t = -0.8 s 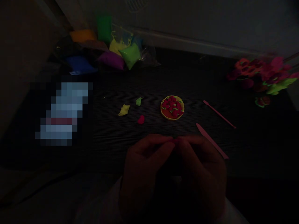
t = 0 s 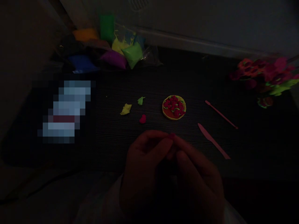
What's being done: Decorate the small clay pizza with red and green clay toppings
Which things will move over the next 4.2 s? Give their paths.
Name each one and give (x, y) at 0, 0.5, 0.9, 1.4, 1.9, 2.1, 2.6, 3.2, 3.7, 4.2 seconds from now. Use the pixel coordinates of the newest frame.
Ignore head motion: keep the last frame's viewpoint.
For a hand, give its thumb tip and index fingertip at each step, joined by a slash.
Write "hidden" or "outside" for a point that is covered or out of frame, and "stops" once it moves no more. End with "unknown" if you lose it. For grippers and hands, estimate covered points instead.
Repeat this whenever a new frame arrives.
tiny red clay ball: (172, 137) (180, 145) (181, 145) (183, 144) (179, 145) (181, 147) (183, 151) (181, 151) (182, 156) (178, 155)
left hand: (170, 138)/(167, 137) (177, 147)/(176, 145) (177, 146)/(177, 144) (180, 148)/(175, 144) (175, 145)/(172, 143) (176, 148)/(175, 147) (180, 153)/(179, 150) (178, 154)/(176, 150) (174, 161)/(188, 153) (180, 163)/(184, 150)
right hand: (177, 153)/(173, 138) (180, 150)/(179, 146) (181, 148)/(181, 146) (179, 148)/(180, 146) (181, 154)/(177, 148) (186, 155)/(182, 150) (183, 149)/(183, 150) (181, 156)/(179, 153) stops

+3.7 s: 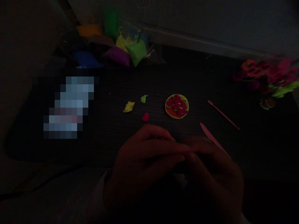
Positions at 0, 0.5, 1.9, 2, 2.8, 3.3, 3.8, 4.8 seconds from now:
tiny red clay ball: (186, 154) (183, 152) (184, 153) (184, 152) (181, 147) (180, 144) (181, 144) hidden
left hand: (177, 158)/(193, 151) (184, 160)/(189, 147) (179, 151)/(184, 156) (179, 151)/(183, 156) (177, 155)/(190, 149) (176, 142)/(176, 141) (178, 145)/(178, 143) (144, 108)/(142, 99)
right hand: (185, 154)/(182, 153) (184, 154)/(182, 152) (181, 158)/(185, 153) (180, 158)/(182, 150) (185, 152)/(178, 152) (179, 153)/(181, 145) (180, 150)/(181, 146) (173, 137)/(171, 134)

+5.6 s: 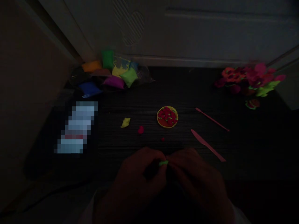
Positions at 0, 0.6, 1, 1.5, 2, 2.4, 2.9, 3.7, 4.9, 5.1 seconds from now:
light green clay lump: (164, 163) (165, 163) (145, 117) (145, 112) (143, 109) stops
tiny green clay sliver: hidden hidden hidden hidden (187, 147) (177, 150) hidden hidden hidden hidden
left hand: (166, 168)/(169, 165) (170, 167)/(171, 169) (148, 120)/(147, 114) (148, 115)/(145, 110) (149, 115)/(146, 108) (149, 126)/(148, 117) (148, 134)/(152, 128) (149, 135)/(152, 130) stops
right hand: (173, 167)/(164, 160) (180, 163)/(173, 163) (196, 150)/(190, 142) (188, 149)/(180, 144) (187, 151)/(181, 145) (179, 153)/(176, 149) (180, 167)/(173, 151) (179, 170)/(172, 153) (182, 173)/(175, 156) (184, 172)/(178, 153)

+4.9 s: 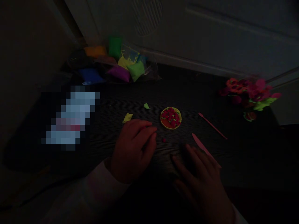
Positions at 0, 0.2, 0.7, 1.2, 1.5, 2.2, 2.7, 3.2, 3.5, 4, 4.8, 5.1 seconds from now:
tiny red clay ball: (164, 140) (164, 140) (164, 140) (164, 140) (164, 140) (164, 140) (164, 140) (164, 140) (164, 140) (164, 140) (164, 140) (166, 146)
tiny green clay sliver: hidden hidden (181, 149) (180, 150) (180, 150) (179, 150) (177, 149) (183, 153) (186, 156) (182, 162) (160, 159) (158, 159)
left hand: (153, 135)/(157, 130) (153, 135)/(157, 130) (153, 135)/(157, 130) (153, 135)/(157, 130) (153, 135)/(157, 130) (153, 135)/(157, 130) (153, 135)/(157, 130) (153, 134)/(158, 130) (158, 139)/(163, 135) (178, 165)/(188, 162) (162, 158)/(163, 157) (160, 155)/(162, 159)
right hand: (178, 175)/(173, 157) (181, 174)/(178, 155) (184, 168)/(179, 152) (181, 168)/(177, 152) (181, 167)/(178, 151) (188, 169)/(184, 153) (182, 168)/(179, 154) (184, 169)/(180, 158) (193, 174)/(187, 161) (192, 182)/(182, 168) (168, 143)/(164, 137) (171, 147)/(167, 144)

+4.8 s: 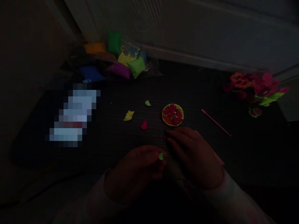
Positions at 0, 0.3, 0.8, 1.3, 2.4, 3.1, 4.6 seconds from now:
tiny red clay ball: (166, 137) (167, 143) (169, 160) (169, 160) (171, 160) (171, 160) (176, 160)
tiny green clay sliver: (161, 156) (160, 156) (167, 158) (168, 159) (170, 158) (169, 157) (169, 155)
left hand: (163, 154)/(164, 154) (161, 152)/(164, 155) (167, 153)/(167, 163) (167, 154)/(170, 162) (173, 164)/(172, 159) (169, 156)/(169, 156) (170, 157)/(166, 156)
right hand: (170, 140)/(165, 134) (172, 144)/(168, 141) (179, 169)/(172, 165) (178, 165)/(172, 161) (176, 164)/(172, 160) (177, 165)/(173, 161) (180, 164)/(179, 163)

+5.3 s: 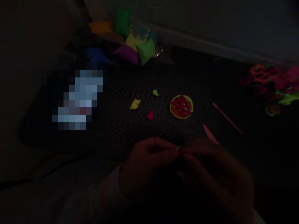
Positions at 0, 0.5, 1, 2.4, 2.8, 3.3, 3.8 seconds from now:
tiny red clay ball: (182, 151) (181, 151) (180, 150) (179, 146) (178, 143) (180, 146) (181, 147)
tiny green clay sliver: (179, 148) (177, 150) (177, 148) (175, 145) (175, 142) (177, 146) (178, 146)
left hand: (180, 151)/(174, 149) (183, 157)/(176, 153) (181, 153)/(177, 149) (179, 149)/(178, 145) (177, 148)/(177, 142) (179, 147)/(177, 147) (177, 150)/(177, 149)
right hand: (185, 158)/(183, 155) (184, 158)/(182, 155) (186, 158)/(182, 150) (180, 152)/(180, 148) (180, 149)/(179, 145) (181, 149)/(180, 147) (181, 150)/(179, 149)

